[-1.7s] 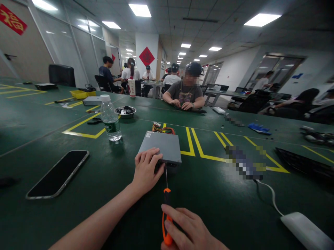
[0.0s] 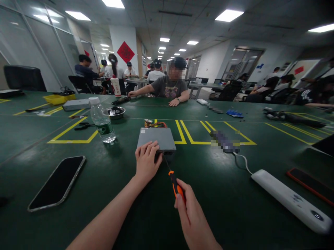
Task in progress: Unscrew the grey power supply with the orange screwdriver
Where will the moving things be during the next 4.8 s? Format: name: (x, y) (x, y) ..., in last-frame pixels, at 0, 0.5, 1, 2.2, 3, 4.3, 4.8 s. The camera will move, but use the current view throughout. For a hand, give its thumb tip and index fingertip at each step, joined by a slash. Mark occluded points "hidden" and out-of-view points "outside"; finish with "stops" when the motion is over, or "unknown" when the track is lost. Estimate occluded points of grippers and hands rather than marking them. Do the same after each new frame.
orange and black screwdriver: (174, 179) (166, 181) (169, 180) (180, 181) (180, 181) (181, 180) (182, 178)
right hand: (179, 195)/(176, 181) (167, 181)/(164, 185) (171, 178)/(167, 181) (182, 180)/(177, 182) (181, 181)/(178, 182) (179, 193)/(181, 181) (182, 193)/(183, 179)

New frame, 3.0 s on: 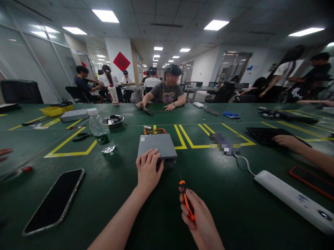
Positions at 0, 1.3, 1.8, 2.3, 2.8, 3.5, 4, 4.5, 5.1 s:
orange and black screwdriver: (184, 189) (184, 188) (186, 187) (187, 186) (189, 183) (186, 185) stops
right hand: (184, 189)/(181, 191) (183, 202)/(184, 190) (186, 203)/(187, 187) (190, 200)/(187, 188) (194, 202)/(190, 188) (189, 204)/(188, 187) (187, 205)/(184, 189) stops

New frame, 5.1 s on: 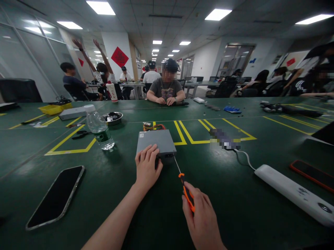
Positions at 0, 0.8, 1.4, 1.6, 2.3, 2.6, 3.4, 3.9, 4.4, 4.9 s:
orange and black screwdriver: (183, 181) (174, 182) (171, 183) (171, 182) (169, 184) (169, 183) (170, 182) (169, 182) stops
right hand: (184, 197)/(183, 183) (178, 199)/(176, 185) (173, 198)/(170, 185) (173, 197)/(165, 187) (170, 226)/(165, 205) (173, 219)/(168, 208) (174, 218)/(166, 202) (174, 217)/(166, 202) (173, 217)/(166, 203) (171, 220)/(165, 202)

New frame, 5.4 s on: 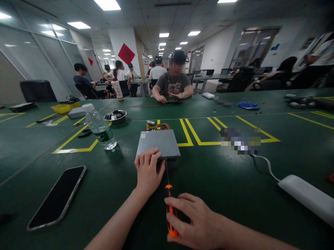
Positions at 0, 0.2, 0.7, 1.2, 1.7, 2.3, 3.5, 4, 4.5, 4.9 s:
orange and black screwdriver: (170, 194) (169, 194) (170, 194) (171, 193) (184, 194) stops
right hand: (170, 239)/(167, 219) (171, 242)/(167, 218) (172, 248)/(167, 215) (175, 247)/(170, 217) (187, 241)/(180, 219) (185, 233)/(180, 216) (185, 214)/(179, 215) unknown

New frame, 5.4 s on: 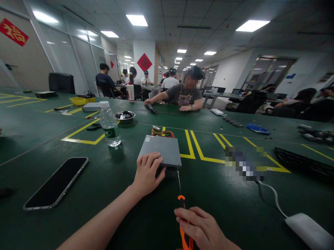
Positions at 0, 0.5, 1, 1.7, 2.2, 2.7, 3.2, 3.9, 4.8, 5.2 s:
right hand: (183, 249)/(178, 227) (182, 247)/(179, 228) (180, 240)/(173, 229) outside/(177, 232) outside/(173, 232) outside/(170, 230) (175, 230)/(171, 228) (174, 242)/(173, 230) outside/(172, 231) outside/(176, 235)

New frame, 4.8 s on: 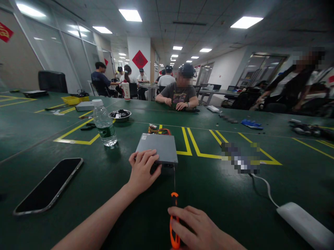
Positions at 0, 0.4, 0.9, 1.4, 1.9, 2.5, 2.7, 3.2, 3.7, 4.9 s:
orange and black screwdriver: (175, 202) (175, 204) (175, 203) (166, 202) (166, 200) (165, 200) (164, 201) (164, 201) (162, 201) (161, 202)
right hand: (172, 245)/(169, 226) (171, 248)/(172, 230) (170, 248)/(168, 224) outside/(167, 231) (168, 248)/(165, 228) (166, 248)/(164, 228) (166, 245)/(161, 229) (161, 248)/(160, 228) outside/(160, 233) (158, 247)/(156, 230)

